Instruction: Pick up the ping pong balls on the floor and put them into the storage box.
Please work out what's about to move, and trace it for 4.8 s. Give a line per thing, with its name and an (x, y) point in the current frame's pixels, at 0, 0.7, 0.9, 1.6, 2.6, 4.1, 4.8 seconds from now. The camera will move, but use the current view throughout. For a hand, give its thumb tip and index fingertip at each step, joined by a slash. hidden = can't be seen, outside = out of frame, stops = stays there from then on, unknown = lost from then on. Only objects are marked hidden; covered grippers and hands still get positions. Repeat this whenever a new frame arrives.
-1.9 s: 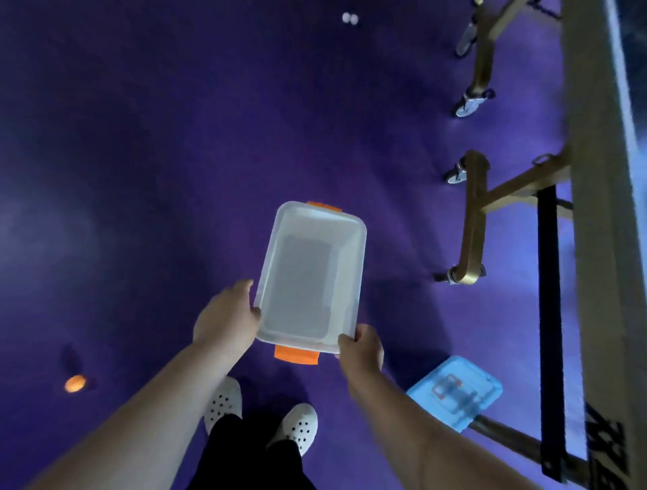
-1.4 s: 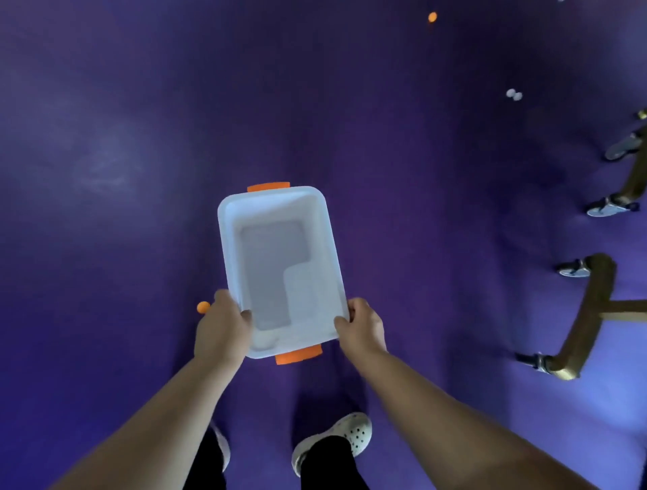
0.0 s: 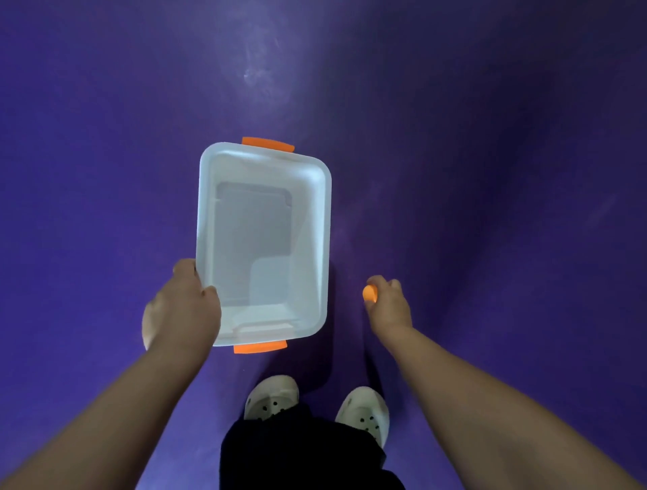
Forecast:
white storage box with orange latches: (263, 245) hidden hidden hidden hidden hidden outside
orange ping pong ball: (370, 293) hidden hidden hidden hidden hidden outside

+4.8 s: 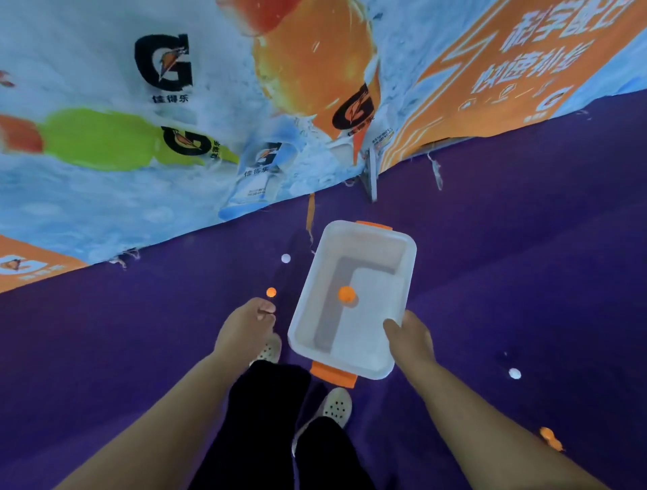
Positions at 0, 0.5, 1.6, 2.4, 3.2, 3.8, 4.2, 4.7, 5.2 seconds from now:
white storage box with orange latches: (353, 300) (327, 274) (343, 274) (365, 277) (437, 388) (450, 430) (492, 442) (556, 413) (525, 344)
orange ping pong ball: (347, 295) (319, 254) (326, 291) (336, 288) (403, 377) (425, 434) (463, 444) (526, 421) (512, 359)
orange ping pong ball: (271, 292) (271, 292) hidden (346, 282) (413, 379) (433, 438) (469, 446) (530, 425) (510, 356)
white ping pong ball: (286, 259) (286, 259) (287, 261) (351, 296) (406, 388) (426, 441) (462, 450) (523, 427) (508, 365)
white ping pong ball: outside outside outside outside outside outside outside (555, 432) (531, 357)
left hand: (270, 314)/(275, 309) (271, 294)/(271, 289) (288, 265)/(287, 256) (346, 262)/(344, 258) (427, 362)/(424, 358) (443, 404)/(440, 402) (486, 415)/(483, 415) (547, 385)/(543, 384) (516, 329)/(512, 326)
right hand: (389, 320)/(384, 320) (344, 289)/(342, 289) (355, 285)/(353, 285) (378, 293)/(375, 291) (449, 459)/(444, 461) outside outside (615, 482)/(608, 469) (539, 408)/(537, 400)

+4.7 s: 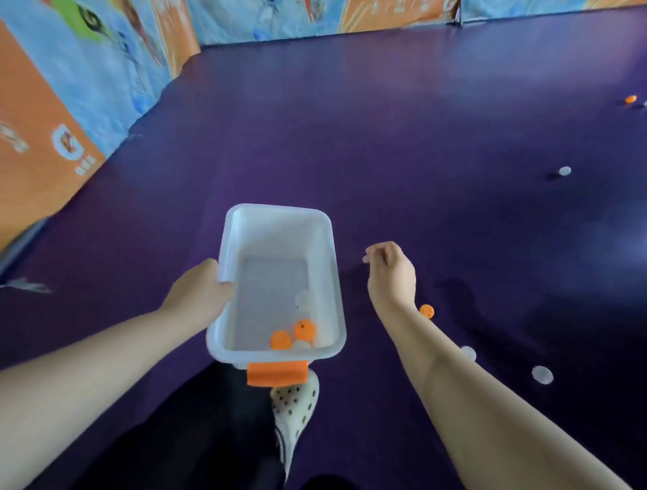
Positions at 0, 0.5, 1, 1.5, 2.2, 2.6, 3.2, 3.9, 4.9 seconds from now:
white storage box with orange latches: (277, 286) (237, 275) (247, 296) (298, 294) (318, 279) (326, 279) (326, 279) (326, 280) (359, 305)
orange ping pong ball: (281, 340) (251, 300) (255, 297) (307, 278) (316, 271) (320, 265) (319, 267) (321, 268) (357, 291)
orange ping pong ball: (304, 330) (263, 291) (261, 286) (288, 277) (323, 264) (330, 262) (330, 263) (331, 269) (366, 297)
white ping pong ball: (301, 346) (265, 304) (264, 304) (314, 289) (330, 272) (336, 270) (328, 273) (323, 277) (355, 302)
white ping pong ball: (304, 301) (258, 272) (257, 270) (310, 266) (328, 254) (336, 253) (335, 253) (335, 257) (368, 283)
white ping pong ball: (308, 304) (308, 304) (311, 313) (301, 291) (331, 308) (338, 296) (318, 283) (311, 276) (346, 298)
orange ping pong ball: (382, 299) (382, 299) (382, 299) (382, 299) (381, 300) (362, 271) (318, 311) (331, 301) hidden
orange ping pong ball: (397, 295) (397, 295) (397, 295) (397, 295) (397, 295) (397, 295) (385, 303) (309, 309) hidden
orange ping pong ball: (427, 311) (427, 311) (427, 311) (427, 311) (427, 311) (427, 311) (427, 311) hidden (352, 362)
left hand: (223, 282)/(215, 287) (205, 278)/(201, 281) (215, 298)/(213, 300) (270, 292)/(270, 294) (290, 277)/(290, 280) (299, 277)/(298, 280) (296, 280)/(295, 281) (296, 280)/(296, 280) (332, 294)/(324, 300)
right hand: (383, 253)/(367, 253) (331, 292)/(324, 289) (318, 316)/(305, 302) (313, 279)/(320, 268) (383, 302)/(383, 287) (352, 265)/(361, 266) (386, 301)/(380, 288) (397, 295)/(406, 286) (440, 331)/(436, 327)

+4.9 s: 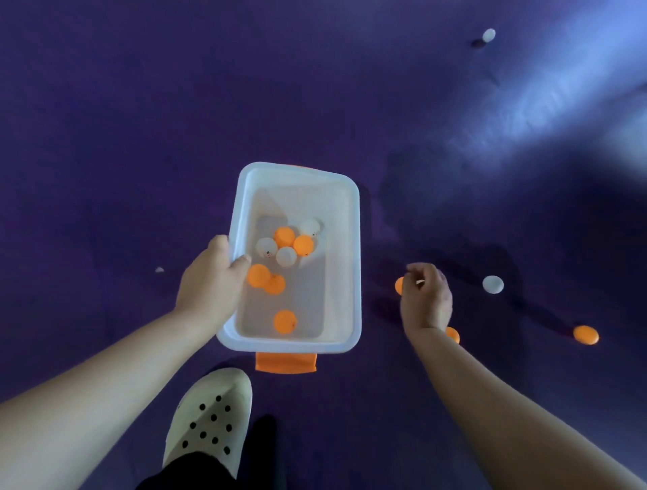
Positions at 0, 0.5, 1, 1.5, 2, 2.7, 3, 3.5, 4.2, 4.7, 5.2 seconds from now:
white storage box with orange latches: (293, 260) (325, 269) (323, 267) (325, 268) (324, 268) (323, 268) (325, 268) (374, 254) (400, 267) outside (636, 292)
orange ping pong ball: (285, 236) (334, 262) (308, 251) (302, 247) (320, 255) (330, 258) (329, 257) (366, 238) (409, 250) outside (640, 294)
orange ping pong ball: (303, 245) (350, 277) (325, 262) (323, 248) (339, 249) (346, 249) (344, 245) (386, 239) (425, 262) outside outside
white ping pong ball: (310, 227) (350, 253) (318, 235) (314, 233) (309, 232) (311, 234) (310, 233) (362, 218) (426, 240) hidden hidden
orange ping pong ball: (400, 286) (404, 282) (301, 302) (284, 299) hidden hidden hidden hidden hidden hidden hidden
white ping pong ball: (420, 283) (420, 283) (420, 283) (411, 249) (314, 312) (322, 314) (323, 313) (366, 297) (395, 316) hidden hidden
orange ping pong ball: (453, 335) (453, 335) (453, 335) (453, 335) (453, 335) (417, 281) (307, 317) (384, 323) (396, 340) hidden hidden
orange ping pong ball: (427, 328) (427, 328) (427, 328) (427, 328) (427, 328) (427, 328) (427, 328) (458, 321) (518, 307) outside hidden
white ping pong ball: (493, 284) (493, 284) (493, 284) (493, 284) (493, 284) (493, 284) (493, 284) (493, 284) (517, 267) hidden hidden
left hand: (241, 251)/(229, 262) (267, 259)/(260, 266) (265, 258)/(259, 264) (268, 258)/(261, 261) (266, 259)/(259, 265) (266, 260)/(260, 264) (266, 259)/(261, 265) (322, 240)/(315, 251) (356, 246)/(342, 254) (642, 316)/(625, 337) (597, 244)/(580, 249)
right hand: (412, 272)/(406, 267) (408, 285)/(405, 266) (435, 270)/(430, 262) (407, 247)/(419, 237) (473, 322)/(465, 315) (436, 293)/(431, 276) (422, 322)/(429, 303) (493, 309)/(490, 307) (500, 299)/(508, 264) outside outside

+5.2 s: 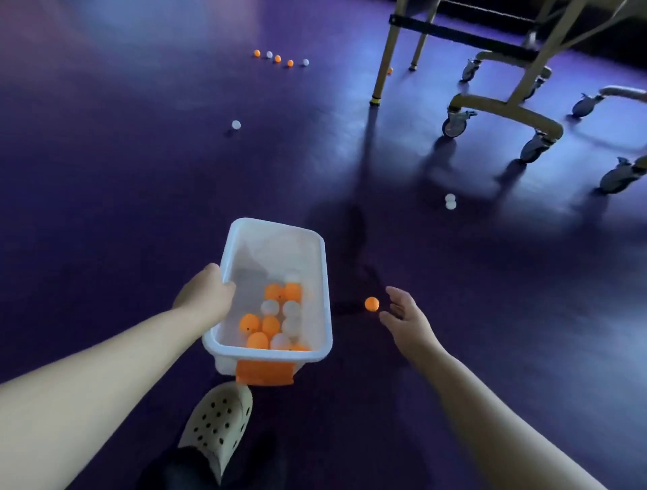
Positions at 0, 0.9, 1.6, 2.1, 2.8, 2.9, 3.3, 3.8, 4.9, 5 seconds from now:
white storage box with orange latches: (271, 293) (301, 234) outside outside outside (460, 24) (422, 109) (404, 143) outside outside
orange ping pong ball: (372, 304) (355, 241) hidden hidden hidden hidden hidden hidden hidden hidden
white ping pong ball: (451, 205) (451, 205) (451, 205) (451, 205) (451, 205) (451, 205) (451, 205) (453, 205) (409, 3) outside
white ping pong ball: (450, 198) (450, 198) (450, 198) (450, 198) (450, 198) (450, 198) (450, 198) (450, 198) outside outside
left hand: (223, 281)/(218, 288) (268, 226)/(262, 231) outside outside outside (438, 10)/(431, 16) (409, 101)/(401, 103) (399, 138)/(390, 143) outside outside
right hand: (380, 314)/(382, 287) (346, 223)/(352, 220) outside outside (559, 15)/(548, 18) (531, 47)/(523, 48) (475, 159)/(467, 163) (451, 194)/(456, 195) outside outside

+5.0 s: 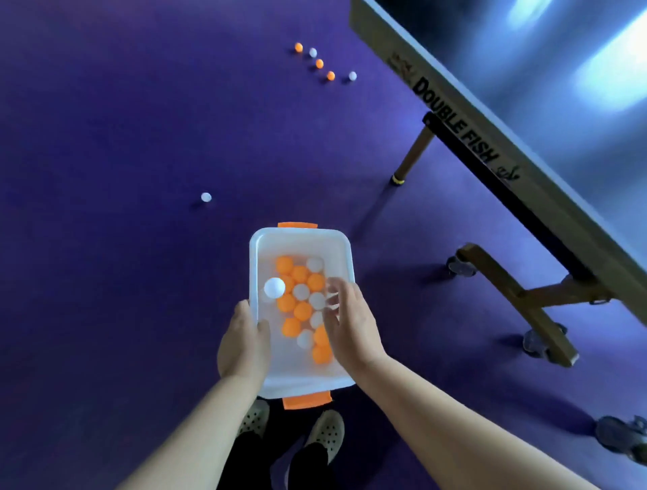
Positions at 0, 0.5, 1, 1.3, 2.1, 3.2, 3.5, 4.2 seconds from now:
white storage box with orange latches: (302, 312) (138, 263) outside outside (80, 159) (20, 59) outside outside
white ping pong ball: (257, 300) (103, 264) outside outside (67, 170) (10, 76) outside outside
white ping pong ball: (206, 197) (206, 197) (206, 197) (206, 197) (206, 197) (41, 67) (44, 22) outside
left hand: (258, 316)/(256, 316) (65, 282)/(70, 287) outside outside (54, 166)/(51, 168) outside outside outside
right hand: (329, 305)/(324, 282) (181, 206)/(167, 205) outside (44, 53)/(39, 65) (170, 160)/(171, 163) (5, 30)/(17, 25) outside outside

